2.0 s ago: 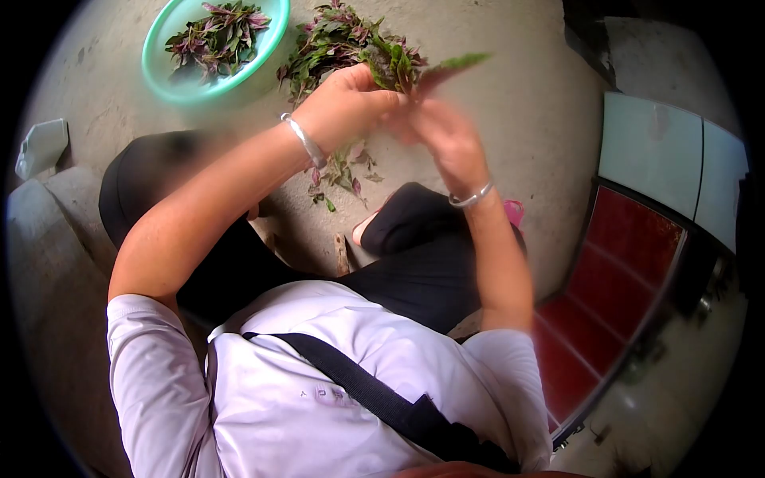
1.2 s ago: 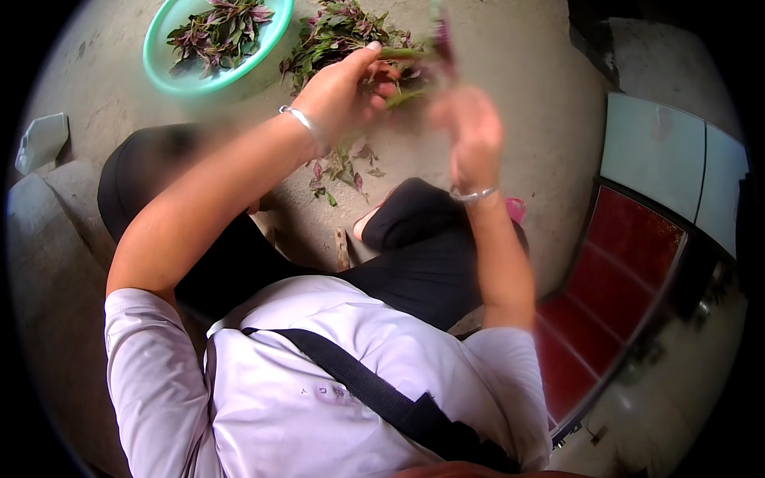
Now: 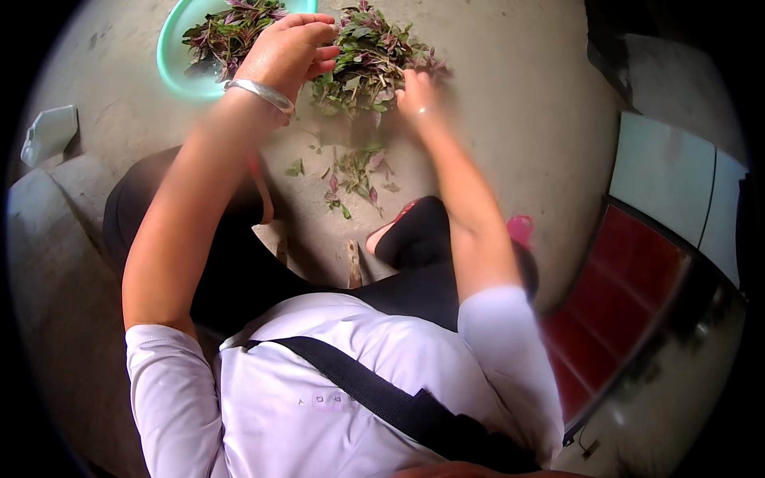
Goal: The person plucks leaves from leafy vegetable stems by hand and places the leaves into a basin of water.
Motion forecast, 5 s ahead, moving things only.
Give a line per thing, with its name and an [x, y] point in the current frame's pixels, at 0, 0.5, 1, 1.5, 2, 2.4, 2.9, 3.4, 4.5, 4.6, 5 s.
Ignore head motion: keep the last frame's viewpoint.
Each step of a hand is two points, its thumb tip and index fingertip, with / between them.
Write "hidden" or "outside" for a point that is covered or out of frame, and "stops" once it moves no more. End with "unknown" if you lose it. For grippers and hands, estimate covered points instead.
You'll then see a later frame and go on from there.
green and purple leafy stem: [406, 66] [425, 109] [441, 141] [442, 125] [445, 117] [446, 110] [444, 130] [438, 136] [462, 127] stops
left hand: [333, 26]/[335, 22] [393, 91]/[398, 97] [437, 142]/[436, 133] [432, 73]/[439, 91] [418, 91]/[438, 73] [422, 85]/[435, 62] [427, 119]/[437, 106] [418, 95]/[414, 92] [441, 143]/[448, 148] [439, 139]/[446, 146] [432, 127]/[436, 135]
right hand: [404, 89]/[407, 78] [484, 97]/[460, 102] [488, 126]/[465, 127] [484, 130]/[468, 137] [495, 134]/[479, 134] [491, 142]/[484, 141] [491, 144]/[481, 142] [495, 141]/[489, 136] [517, 130]/[511, 125] stops

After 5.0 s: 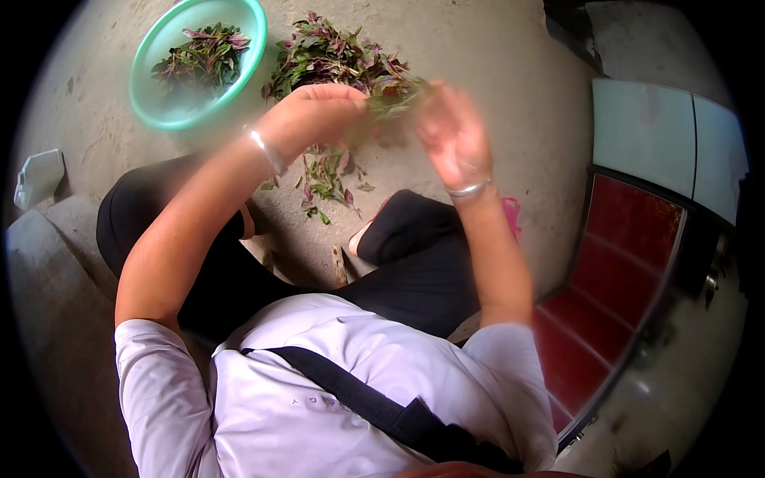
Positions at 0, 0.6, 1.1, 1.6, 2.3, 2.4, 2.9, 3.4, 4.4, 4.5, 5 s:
green and purple leafy stem: [392, 100] [384, 131] [216, 44] hidden hidden hidden hidden hidden hidden hidden hidden
purple-leaved vegetable stem: hidden hidden hidden hidden [392, 53] [357, 62] [341, 62] [344, 62] [388, 60] [385, 57] [372, 47]
left hand: [362, 104]/[370, 112] [380, 128]/[385, 118] [203, 49]/[202, 54] [256, 51]/[265, 45] [335, 100]/[340, 97] [337, 110]/[344, 104] [340, 92]/[333, 81] [343, 76]/[329, 22] [332, 70]/[339, 71] [331, 64]/[336, 66] [346, 91]/[369, 79]
right hand: [453, 91]/[437, 88] [412, 100]/[403, 105] [435, 94]/[426, 92] [380, 99]/[375, 103] [396, 123]/[392, 124] [388, 127]/[384, 127] [378, 126]/[372, 129] [377, 128]/[372, 128] [398, 124]/[389, 131] [398, 123]/[389, 132] [385, 136]/[384, 140]

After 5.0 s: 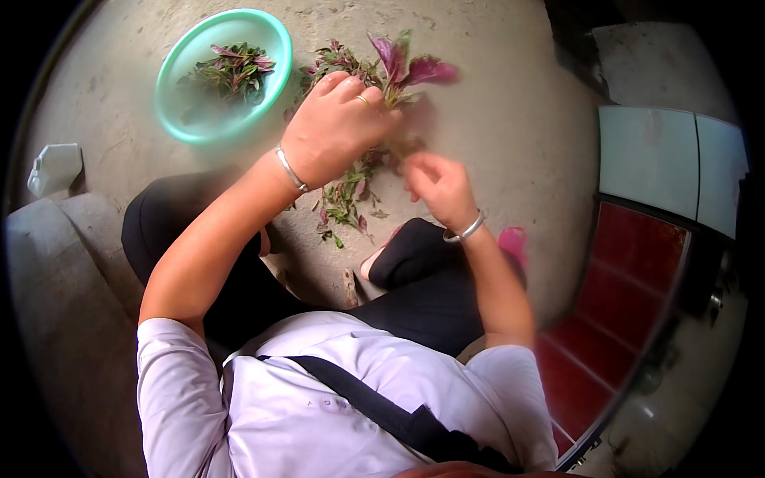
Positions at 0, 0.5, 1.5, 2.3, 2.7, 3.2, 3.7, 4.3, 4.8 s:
purple-leaved vegetable stem: [397, 86] [388, 126] [234, 72] hidden hidden hidden hidden hidden hidden
large branching leafy stem: hidden hidden hidden [388, 123] [396, 96] [375, 101] [400, 95] [394, 95] [400, 110]
left hand: [374, 126]/[394, 117] [376, 118]/[375, 114] [260, 81]/[274, 63] [311, 127]/[306, 116] [389, 148]/[386, 146] [382, 141]/[372, 146] [371, 126]/[369, 122] [393, 148]/[390, 147] [400, 149]/[401, 149]
right hand: [405, 168]/[404, 172] [414, 163]/[409, 165] [395, 161]/[391, 167] [399, 136]/[395, 143] [425, 150]/[423, 148] [401, 161]/[400, 156] [434, 144]/[432, 142] [401, 159]/[397, 159] [416, 146]/[419, 139]

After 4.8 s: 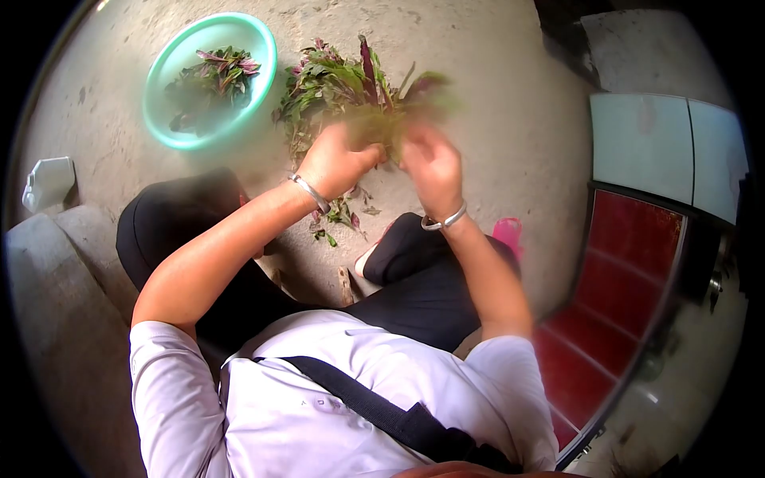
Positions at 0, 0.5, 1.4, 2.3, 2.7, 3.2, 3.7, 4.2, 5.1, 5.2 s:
large branching leafy stem: [382, 105] [356, 78] [394, 112] [371, 102] [395, 113] [396, 123] [412, 120] [413, 121] [416, 122] [424, 125]
left hand: [384, 145]/[385, 145] [366, 121]/[371, 126] [377, 143]/[376, 143] [378, 136]/[380, 138] [389, 152]/[395, 156] [390, 177]/[393, 183] [388, 166]/[384, 164] [377, 158]/[385, 147] [376, 148]/[380, 154] [373, 129]/[377, 135]
right hand: [400, 141]/[402, 134] [387, 191]/[388, 184] [428, 138]/[425, 130] [457, 127]/[461, 123] [433, 132]/[427, 130] [424, 133]/[414, 143] [421, 141]/[419, 138] [418, 148]/[413, 142] [439, 135]/[435, 130] [454, 129]/[450, 127]

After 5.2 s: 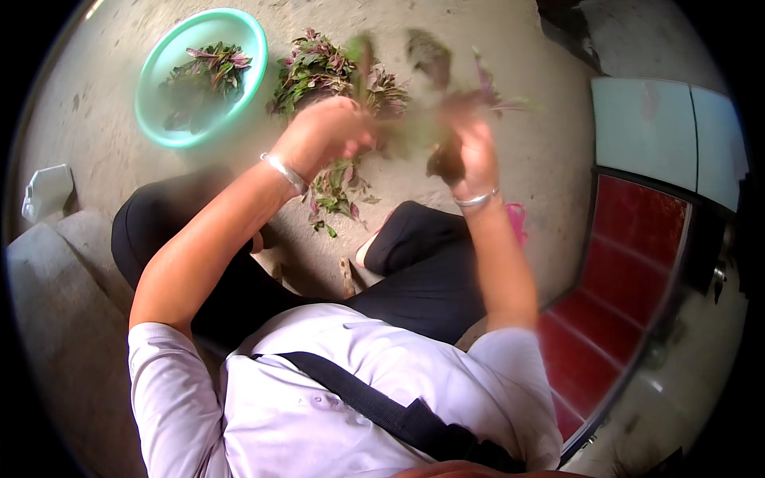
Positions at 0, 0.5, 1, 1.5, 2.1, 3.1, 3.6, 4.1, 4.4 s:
large branching leafy stem: [416, 110] [399, 102] [391, 108] [396, 110] [387, 106] [387, 106] [370, 104] [352, 107] [398, 99]
left hand: [362, 116]/[366, 122] [378, 123]/[377, 105] [386, 137]/[389, 121] [348, 112]/[343, 112] [389, 137]/[392, 132] [372, 129]/[379, 127] [359, 110]/[365, 106] [369, 121]/[371, 123] [375, 164]/[385, 152]
right hand: [448, 113]/[444, 110] [418, 123]/[415, 117] [399, 131]/[398, 126] [415, 123]/[409, 118] [404, 129]/[396, 121] [395, 137]/[402, 126] [421, 127]/[418, 118] [393, 138]/[394, 126] [430, 111]/[398, 109]

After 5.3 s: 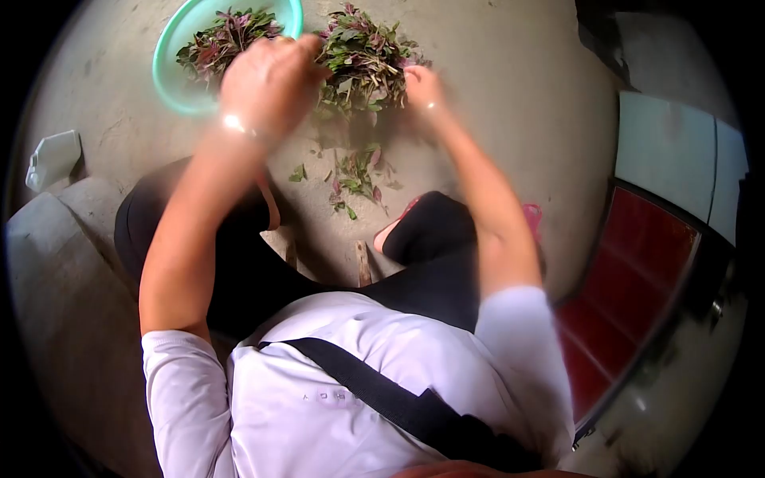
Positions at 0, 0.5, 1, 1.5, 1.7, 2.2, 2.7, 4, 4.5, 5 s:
bunch of leafy amaranth stems: [385, 62] [371, 52] [404, 79] [411, 39] [423, 44] [452, 85] [457, 86] [451, 85] [452, 90] [458, 90]
left hand: [319, 71]/[309, 48] [322, 72]/[307, 64] [382, 127]/[376, 123] [413, 110]/[423, 114] [422, 120]/[434, 120] [434, 162]/[445, 166] [428, 138]/[439, 135] [432, 136]/[449, 141] [425, 133]/[438, 144] [382, 88]/[385, 93]
right hand: [405, 74]/[405, 69] [396, 79]/[393, 85] [479, 115]/[466, 119] [447, 139]/[446, 131] [485, 113]/[482, 107] [479, 134]/[472, 121] [482, 139]/[477, 121] [474, 161]/[476, 144] [486, 144]/[479, 135] [522, 131]/[510, 122]

